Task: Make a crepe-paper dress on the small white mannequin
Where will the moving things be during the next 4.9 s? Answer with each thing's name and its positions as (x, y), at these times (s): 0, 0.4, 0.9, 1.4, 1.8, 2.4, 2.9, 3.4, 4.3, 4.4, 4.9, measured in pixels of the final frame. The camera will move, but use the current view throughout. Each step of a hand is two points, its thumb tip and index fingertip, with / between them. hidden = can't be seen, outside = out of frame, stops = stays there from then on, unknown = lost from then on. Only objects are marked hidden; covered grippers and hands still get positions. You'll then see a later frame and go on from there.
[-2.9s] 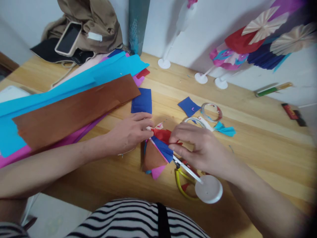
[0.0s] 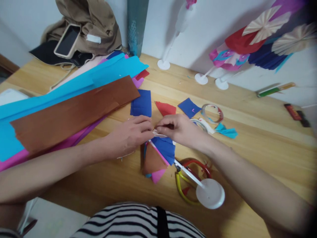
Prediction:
brown crepe-paper triangle: (154, 161) (154, 160) (156, 160) (156, 160) (155, 160) (155, 160) (154, 161) (147, 161) (145, 160) (150, 162) (147, 161)
left hand: (148, 135)/(153, 138) (148, 136)/(152, 139) (149, 136)/(152, 141) (149, 136)/(151, 141) (148, 137)/(153, 140) (150, 139)/(152, 142) (147, 135)/(156, 138) (143, 134)/(161, 129) (148, 132)/(150, 135) stops
right hand: (158, 128)/(160, 135) (155, 131)/(157, 135) (156, 130)/(159, 134) (158, 128)/(158, 129) (156, 127)/(161, 129) (159, 124)/(165, 125) (160, 123)/(164, 124) (160, 124)/(164, 126) (154, 133)/(156, 137) (153, 132)/(156, 137) (164, 134)/(156, 139)

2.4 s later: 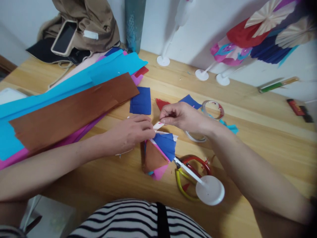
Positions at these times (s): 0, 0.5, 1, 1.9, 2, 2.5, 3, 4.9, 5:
pink crepe-paper triangle: (160, 171) (160, 172) (152, 174) (151, 173) (157, 174) (153, 173) (153, 175) (160, 170) (162, 169)
brown crepe-paper triangle: (154, 157) (153, 158) (147, 158) (144, 158) (149, 159) (146, 159) (145, 158) (145, 159) (148, 159)
left hand: (149, 137)/(151, 140) (146, 133)/(155, 136) (142, 132)/(160, 127) (147, 129)/(149, 133) (147, 129)/(148, 133) (150, 130)/(151, 133) (151, 131)/(158, 127) (154, 130)/(151, 133) (156, 129)/(152, 133)
right hand: (158, 122)/(164, 123) (158, 121)/(163, 122) (159, 122)/(163, 123) (153, 131)/(155, 135) (152, 130)/(155, 135) (163, 132)/(155, 136) (165, 135)/(156, 137) (164, 138)/(156, 141) (165, 138)/(155, 140)

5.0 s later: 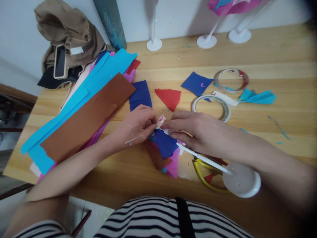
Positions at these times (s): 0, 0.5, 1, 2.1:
pink crepe-paper triangle: (173, 165) (171, 156) (168, 152) (166, 154)
left hand: (159, 124)/(156, 128) (160, 123)/(157, 128) (153, 129)/(160, 126) (152, 130)/(161, 130)
right hand: (170, 131)/(161, 135) (173, 131)/(161, 134) (172, 120)/(162, 121) (160, 122)/(160, 122)

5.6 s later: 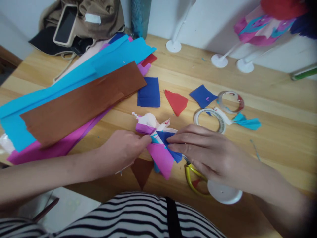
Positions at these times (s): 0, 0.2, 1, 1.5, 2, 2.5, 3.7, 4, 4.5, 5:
small white mannequin with crepe-paper dress: (172, 149) (172, 150) (178, 166) (178, 166) (178, 166) (178, 166) (175, 153) (174, 148) (174, 147) (173, 149)
pink crepe-paper triangle: (161, 158) (162, 159) (184, 155) (204, 171) (212, 167) (213, 167) (194, 138) (191, 133) (177, 127) (179, 133)
left hand: (139, 143)/(144, 147) (140, 143)/(139, 152) (166, 167)/(166, 142) (206, 165)/(185, 158) (217, 166)/(206, 152) (233, 174)/(202, 164) (152, 135)/(155, 134) (150, 147)/(163, 149) (155, 149)/(170, 149) (153, 156)/(162, 154)
right hand: (187, 148)/(168, 150) (185, 148)/(168, 151) (181, 152)/(179, 142) (208, 168)/(197, 140) (220, 181)/(209, 162) (224, 173)/(224, 168) unknown

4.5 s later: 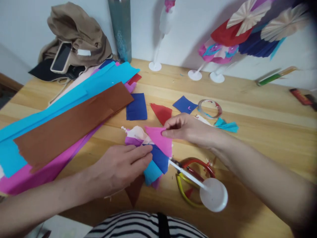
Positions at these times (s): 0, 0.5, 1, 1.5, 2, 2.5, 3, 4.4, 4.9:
pink crepe-paper triangle: (160, 139) (161, 142) (161, 145) (161, 146) (157, 143) (160, 147) (162, 147) (161, 139) (161, 139)
left hand: (140, 162)/(156, 161) (139, 169)/(150, 166) (138, 160)/(162, 152) (137, 157)/(155, 152) (138, 157)/(156, 151) (132, 155)/(154, 151) (136, 157)/(156, 151) (131, 147)/(146, 145) (121, 156)/(133, 154)
right hand: (158, 137)/(166, 139) (160, 140)/(167, 144) (159, 141)/(171, 146) (159, 140)/(164, 145) (159, 149)/(159, 157) (166, 136)/(163, 138) (159, 141)/(161, 143) (157, 136)/(157, 141) (157, 136)/(153, 138)

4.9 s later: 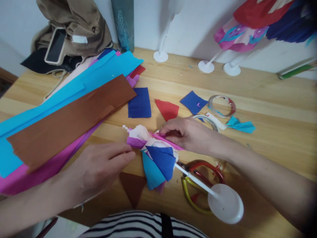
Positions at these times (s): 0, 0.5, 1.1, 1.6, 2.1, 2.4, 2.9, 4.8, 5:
small white mannequin with crepe-paper dress: (164, 159) (164, 163) (164, 163) (164, 163) (164, 159) (164, 159) (163, 158) (153, 150) (153, 150)
brown crepe-paper triangle: (133, 187) (133, 187) (137, 192) (171, 189) (182, 182) (188, 178) (181, 183) (156, 169) (157, 169)
left hand: (121, 159)/(135, 158) (122, 170)/(119, 180) (116, 175)/(115, 186) (149, 170)/(147, 177) (130, 162)/(130, 171) (143, 168)/(146, 163) (152, 173)/(142, 185) (131, 174)/(144, 169) (130, 172)/(145, 158)
right hand: (162, 136)/(157, 138) (168, 133)/(163, 133) (180, 159)/(170, 156) (166, 195)/(151, 155) unknown

